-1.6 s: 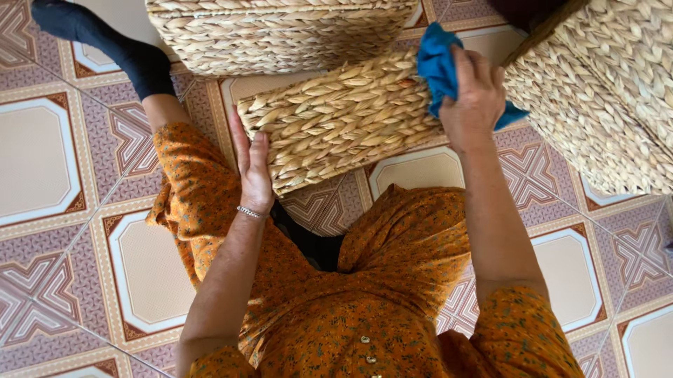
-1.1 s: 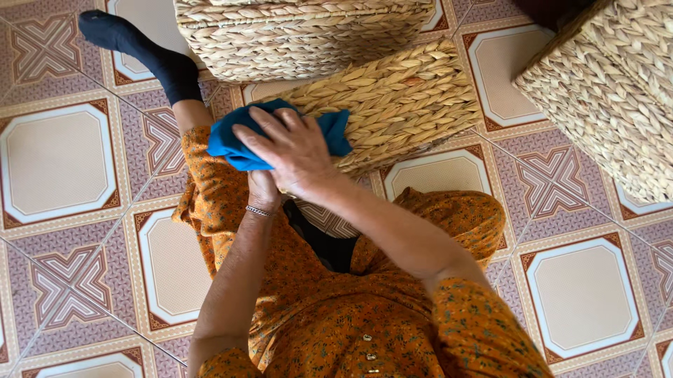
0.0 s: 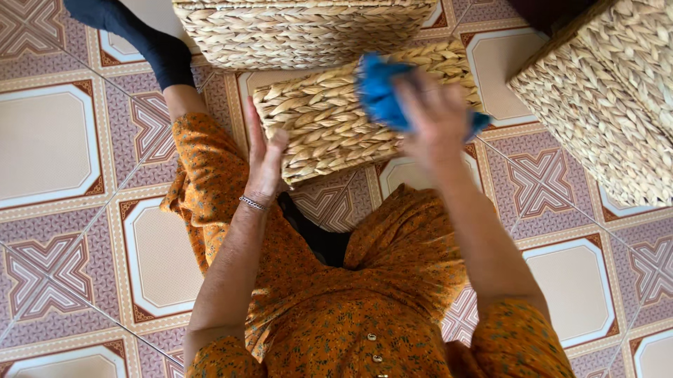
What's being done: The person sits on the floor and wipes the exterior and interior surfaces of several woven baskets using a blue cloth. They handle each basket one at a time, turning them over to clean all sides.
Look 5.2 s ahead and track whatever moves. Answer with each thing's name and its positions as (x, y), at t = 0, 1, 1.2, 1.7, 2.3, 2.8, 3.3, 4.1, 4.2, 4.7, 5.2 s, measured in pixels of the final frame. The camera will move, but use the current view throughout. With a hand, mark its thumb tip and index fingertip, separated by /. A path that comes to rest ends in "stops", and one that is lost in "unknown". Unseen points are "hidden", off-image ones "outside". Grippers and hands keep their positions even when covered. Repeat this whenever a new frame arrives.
blue cloth: (391, 94) (481, 89) (465, 83) (409, 99) (291, 127) (468, 73) (477, 111) (208, 118) (146, 157) (116, 199) outside
rectangular woven basket: (363, 113) (341, 106) (348, 107) (357, 113) (365, 103) (362, 108) (369, 105) (117, 232) (69, 287) (33, 325) (49, 294)
left hand: (279, 131)/(246, 99) (288, 118)/(264, 90) (287, 112)/(270, 91) (288, 129)/(269, 111) (269, 134)/(272, 114) (274, 127)/(259, 108) (287, 135)/(253, 117) outside outside outside outside
right hand: (396, 114)/(395, 82) (475, 106)/(502, 73) (442, 95)/(471, 68) (410, 102)/(412, 89) (308, 144)/(293, 124) (473, 91)/(487, 59) (475, 94)/(473, 81) (213, 144)/(206, 113) (162, 173)/(154, 149) (123, 202)/(116, 180) outside

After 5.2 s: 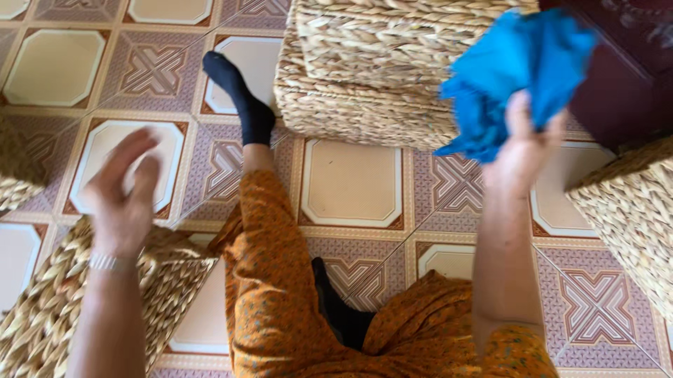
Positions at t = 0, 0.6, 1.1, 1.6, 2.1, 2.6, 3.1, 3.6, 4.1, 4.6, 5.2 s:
blue cloth: (513, 79) (558, 19) (552, 175) (510, 241) (495, 183) (364, 210) (430, 171) (405, 189) (392, 187) (468, 166) (359, 212)
rectangular woven basket: (405, 37) (420, 20) (416, 96) (415, 187) (418, 188) (440, 184) (434, 189) (434, 192) (436, 189) (421, 195) (437, 182)
left hand: (149, 163)/(149, 142) outside (335, 160)/(284, 107) (357, 252)/(327, 227) (376, 252)/(333, 187) (382, 262)/(336, 202) (381, 255)/(337, 204) (383, 256)/(339, 201) (383, 255)/(333, 200) (385, 257)/(333, 206) (370, 258)/(334, 202)
right hand: (514, 96)/(540, 75) (540, 20)/outside (530, 186)/(560, 153) (504, 239)/(519, 220) (492, 202)/(540, 167) (367, 223)/(379, 200) (403, 189)/(427, 150) (425, 189)/(427, 180) (396, 190)/(392, 194) (490, 187)/(492, 180) (345, 264)/(341, 248)

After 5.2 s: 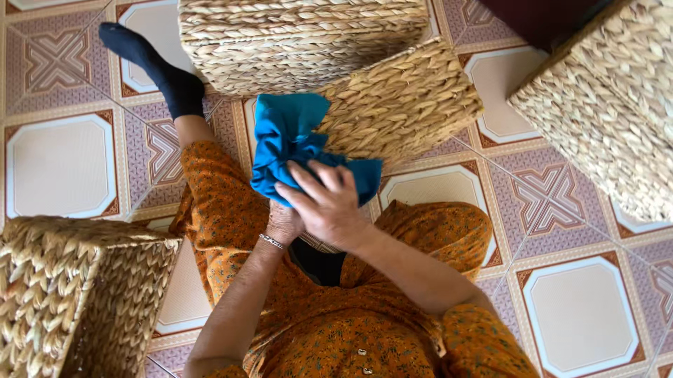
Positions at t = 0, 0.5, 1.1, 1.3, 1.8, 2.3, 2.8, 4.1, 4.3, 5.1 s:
blue cloth: (294, 147) (451, 92) (428, 87) (364, 111) (452, 102) (485, 112) (351, 135) (435, 119) (399, 132) (364, 160)
rectangular woven basket: (381, 113) (361, 127) (360, 127) (374, 122) (370, 126) (364, 136) (366, 147) (363, 140) (365, 140) (372, 150)
left hand: (329, 199)/(280, 152) (334, 190)/(276, 139) (336, 194)/(280, 142) (334, 191)/(279, 150) (338, 199)/(282, 156) (313, 200)/(273, 179) (288, 175)/(276, 172) (305, 170)/(284, 154) (303, 171)/(282, 157) (305, 175)/(286, 159)
right hand: (294, 201)/(283, 186) (483, 98)/(488, 85) (400, 105)/(426, 72) (358, 116)/(355, 97) (450, 124)/(458, 101) (490, 107)/(496, 94) (340, 142)/(340, 128) (433, 135)/(434, 116) (396, 148)/(395, 131) (371, 173)/(375, 179)

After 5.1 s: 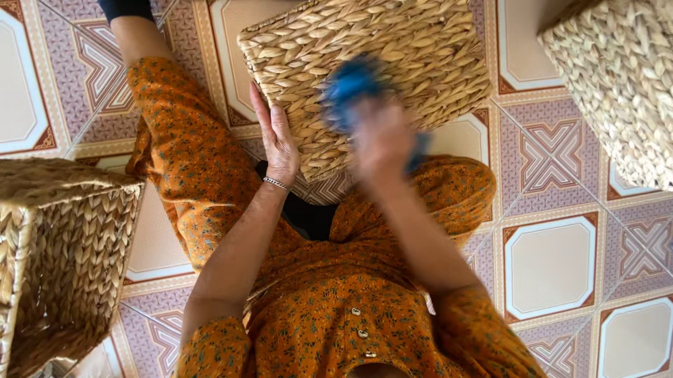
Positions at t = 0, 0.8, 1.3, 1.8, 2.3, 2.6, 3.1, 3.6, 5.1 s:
blue cloth: (355, 94) (456, 18) (264, 96) (371, 18) (421, 6) (398, 33) (457, 56) (323, 166) outside
rectangular woven basket: (366, 76) (356, 87) (381, 84) (379, 97) (373, 97) (378, 94) (366, 92) (378, 84) (335, 33)
left hand: (277, 110)/(251, 86) (316, 146)/(261, 111) (320, 150)/(270, 120) (319, 152)/(272, 125) (313, 151)/(267, 122) (313, 148)/(267, 120) (310, 147)/(267, 119) (299, 151)/(266, 116) (193, 42)/(155, 2)
right hand: (365, 115)/(368, 120) (456, 37)/(478, 6) (275, 121)/(259, 106) (352, 29)/(362, 11) (427, 14)/(439, 15) (390, 50)/(397, 26) (465, 77)/(471, 55) (330, 189)/(323, 172) (382, 9)/outside

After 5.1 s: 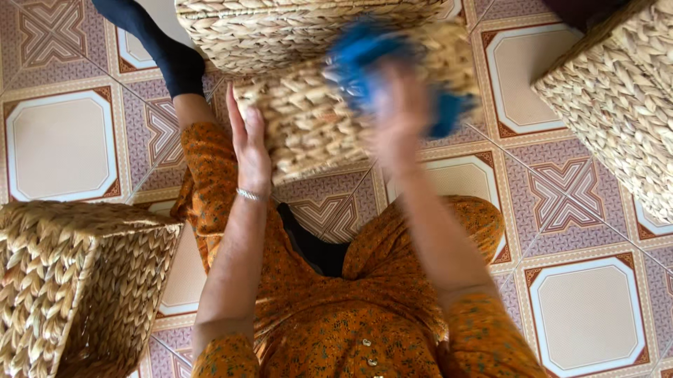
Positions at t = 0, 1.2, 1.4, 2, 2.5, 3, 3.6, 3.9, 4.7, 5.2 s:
blue cloth: (376, 67) (310, 77) (426, 40) (307, 99) (354, 61) (405, 34) (323, 156) (343, 175) (350, 177) (351, 179)
rectangular woven basket: (352, 105) (348, 89) (350, 96) (370, 87) (369, 96) (354, 109) (374, 101) (394, 106) (400, 106) (396, 113)
left hand: (251, 112)/(228, 88) (238, 88)/(219, 63) (240, 93)/(225, 70) (263, 113)/(242, 91) (256, 114)/(245, 89) (265, 115)/(241, 92) (272, 121)/(250, 96) (341, 108)/(327, 66) (395, 104)/(386, 62) (404, 101)/(382, 61)
right hand: (383, 87)/(395, 51) (337, 98)/(330, 86) (431, 58)/(435, 38) (331, 109)/(330, 103) (358, 84)/(358, 75) (416, 50)/(429, 41) (338, 181)/(334, 161) (359, 204)/(354, 177) (365, 203)/(361, 183) (359, 203)/(362, 180)

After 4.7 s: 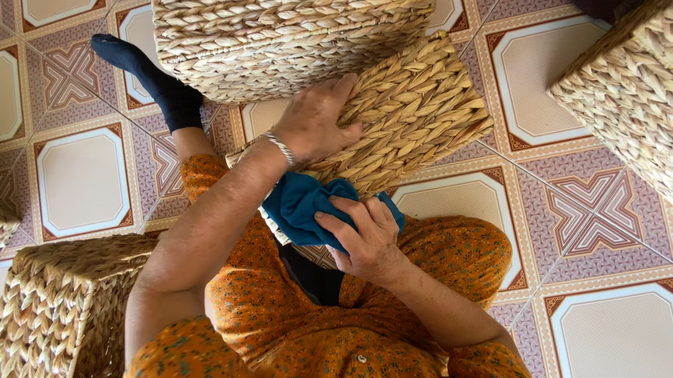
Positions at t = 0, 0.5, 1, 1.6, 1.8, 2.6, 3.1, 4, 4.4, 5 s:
blue cloth: (310, 208) (310, 210) (362, 133) (285, 196) (382, 70) (317, 105) (271, 160) (287, 187) (403, 95) (309, 211)
rectangular woven basket: (368, 128) (367, 134) (350, 127) (348, 117) (332, 133) (342, 129) (343, 126) (355, 120) (349, 129) (355, 125)
left hand: (362, 127)/(350, 86) (371, 123)/(350, 84) (277, 135)/(269, 128) (263, 128)/(265, 131) (263, 130)/(266, 129) (255, 130)/(266, 131) (246, 130)/(266, 131) (256, 128)/(266, 131) (252, 132)/(262, 132) (245, 134)/(253, 129)
right hand: (330, 231)/(319, 215) (324, 232)/(318, 212) (390, 148)/(392, 135) (305, 213)/(297, 202) (393, 87)/(406, 74) (352, 117)/(350, 104) (303, 178)/(299, 168) (326, 208)/(317, 191) (428, 113)/(433, 99) (331, 233)/(323, 215)

